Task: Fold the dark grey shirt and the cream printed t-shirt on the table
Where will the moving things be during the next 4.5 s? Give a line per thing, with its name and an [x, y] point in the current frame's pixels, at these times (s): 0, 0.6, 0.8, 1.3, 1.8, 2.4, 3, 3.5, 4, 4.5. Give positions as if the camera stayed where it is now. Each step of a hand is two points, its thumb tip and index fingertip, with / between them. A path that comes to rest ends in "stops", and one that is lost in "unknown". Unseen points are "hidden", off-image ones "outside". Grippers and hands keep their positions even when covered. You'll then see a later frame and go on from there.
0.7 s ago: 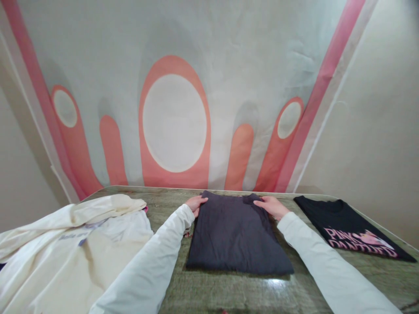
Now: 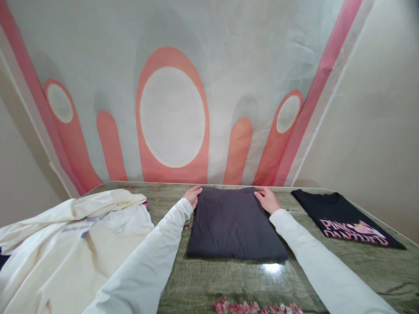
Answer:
dark grey shirt: [232, 223] [236, 225] [237, 223] [234, 221] [235, 223] [235, 220] [231, 221] [232, 211] [232, 211] [235, 205]
left hand: [203, 190]/[204, 184] [201, 188]/[204, 191] [206, 195]/[205, 191] [207, 193]/[209, 186] [226, 208]/[226, 199] unknown
right hand: [255, 193]/[256, 188] [256, 194]/[259, 190] [256, 195]/[257, 194] [257, 195]/[254, 188] [253, 196]/[250, 188] [272, 193]/[268, 189] [255, 197]/[256, 191] [249, 185]/[250, 185] [248, 181]/[248, 181] [282, 188]/[277, 177]

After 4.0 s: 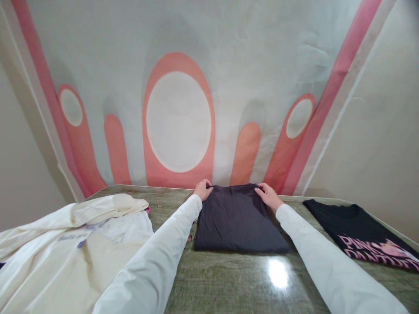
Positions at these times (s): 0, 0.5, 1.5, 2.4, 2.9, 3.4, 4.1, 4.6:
dark grey shirt: [238, 220] [243, 216] outside [244, 262] [244, 262] [245, 256] stops
left hand: [212, 188]/[212, 186] [221, 191]/[223, 182] outside [232, 203]/[231, 203] [231, 201]/[229, 195] [229, 203]/[228, 197] unknown
right hand: [255, 189]/[255, 188] [297, 200]/[290, 187] unknown

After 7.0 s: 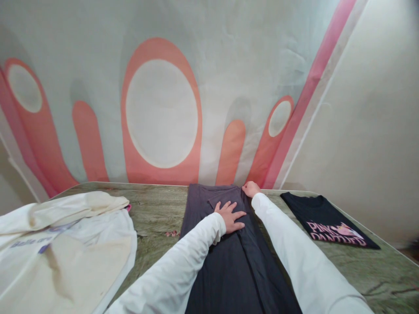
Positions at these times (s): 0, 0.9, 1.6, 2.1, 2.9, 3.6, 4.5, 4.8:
dark grey shirt: [229, 249] [228, 255] [228, 255] [228, 255] [228, 255] [225, 254] [222, 246] [221, 247]
right hand: [242, 188]/[243, 190] [252, 209]/[255, 214] [254, 184]/[255, 184] [248, 208]/[243, 198] [239, 223]/[234, 208] [210, 196]/[210, 193] [206, 192]/[205, 189] [208, 191]/[209, 189]

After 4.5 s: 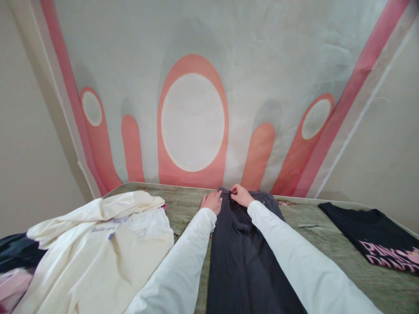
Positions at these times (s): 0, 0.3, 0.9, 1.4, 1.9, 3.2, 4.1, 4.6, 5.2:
dark grey shirt: [252, 252] [251, 253] [256, 256] [257, 260] [255, 257] [255, 255] [260, 266] [260, 270] [257, 263]
left hand: [221, 198]/[222, 191] [224, 199]/[223, 192] [225, 199]/[225, 191] [226, 199]/[224, 192] [226, 199]/[224, 192] [224, 198]/[223, 190] [230, 206]/[229, 201] [237, 214]/[234, 202] [252, 229]/[249, 215]
right hand: [233, 195]/[232, 192] [236, 194]/[236, 192] [249, 218]/[239, 211] [263, 213]/[256, 200] [252, 208]/[248, 203] [255, 205]/[256, 207] [250, 231]/[246, 225] [255, 232]/[248, 231] [271, 207]/[269, 203]

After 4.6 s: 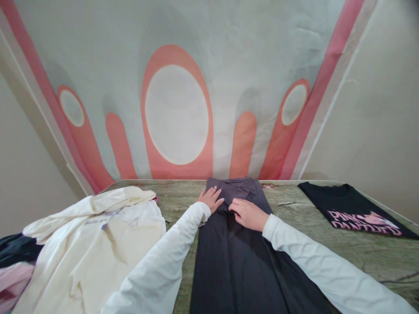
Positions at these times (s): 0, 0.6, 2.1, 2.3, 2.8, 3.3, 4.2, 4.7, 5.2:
left hand: [223, 200]/[221, 191] [236, 212]/[234, 200] [234, 211]/[236, 204] [233, 209]/[235, 207] [232, 203]/[232, 202] [232, 198]/[234, 197] [235, 213]/[237, 210] [239, 218]/[241, 206] [234, 216]/[238, 204]
right hand: [237, 214]/[231, 214] [254, 191]/[253, 188] [254, 188]/[252, 185] [248, 195]/[246, 195] [240, 205]/[242, 203] [250, 206]/[244, 207] [259, 203]/[251, 207] [255, 193]/[258, 191] [255, 191]/[258, 192]

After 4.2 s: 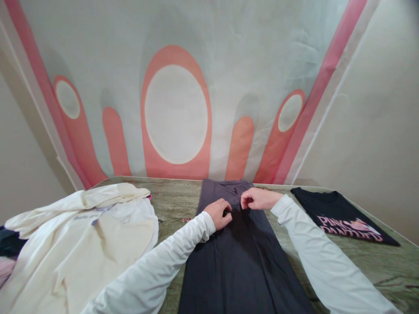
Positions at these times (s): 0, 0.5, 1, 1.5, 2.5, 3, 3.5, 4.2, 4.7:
dark grey shirt: [236, 247] [237, 246] [237, 245] [237, 246] [235, 246] [235, 246] [233, 235] [233, 234] [236, 241]
left hand: [229, 214]/[231, 211] [232, 218]/[235, 207] [228, 216]/[232, 205] [233, 218]/[233, 212] [242, 227]/[245, 214] [233, 209]/[235, 211] [220, 190]/[219, 190] stops
right hand: [253, 204]/[245, 208] [249, 195]/[252, 193] [249, 193]/[252, 194] [252, 182]/[251, 181] [255, 190]/[249, 187] [255, 191]/[250, 189] [258, 184]/[255, 180] [252, 182]/[252, 183] [242, 208]/[240, 206]

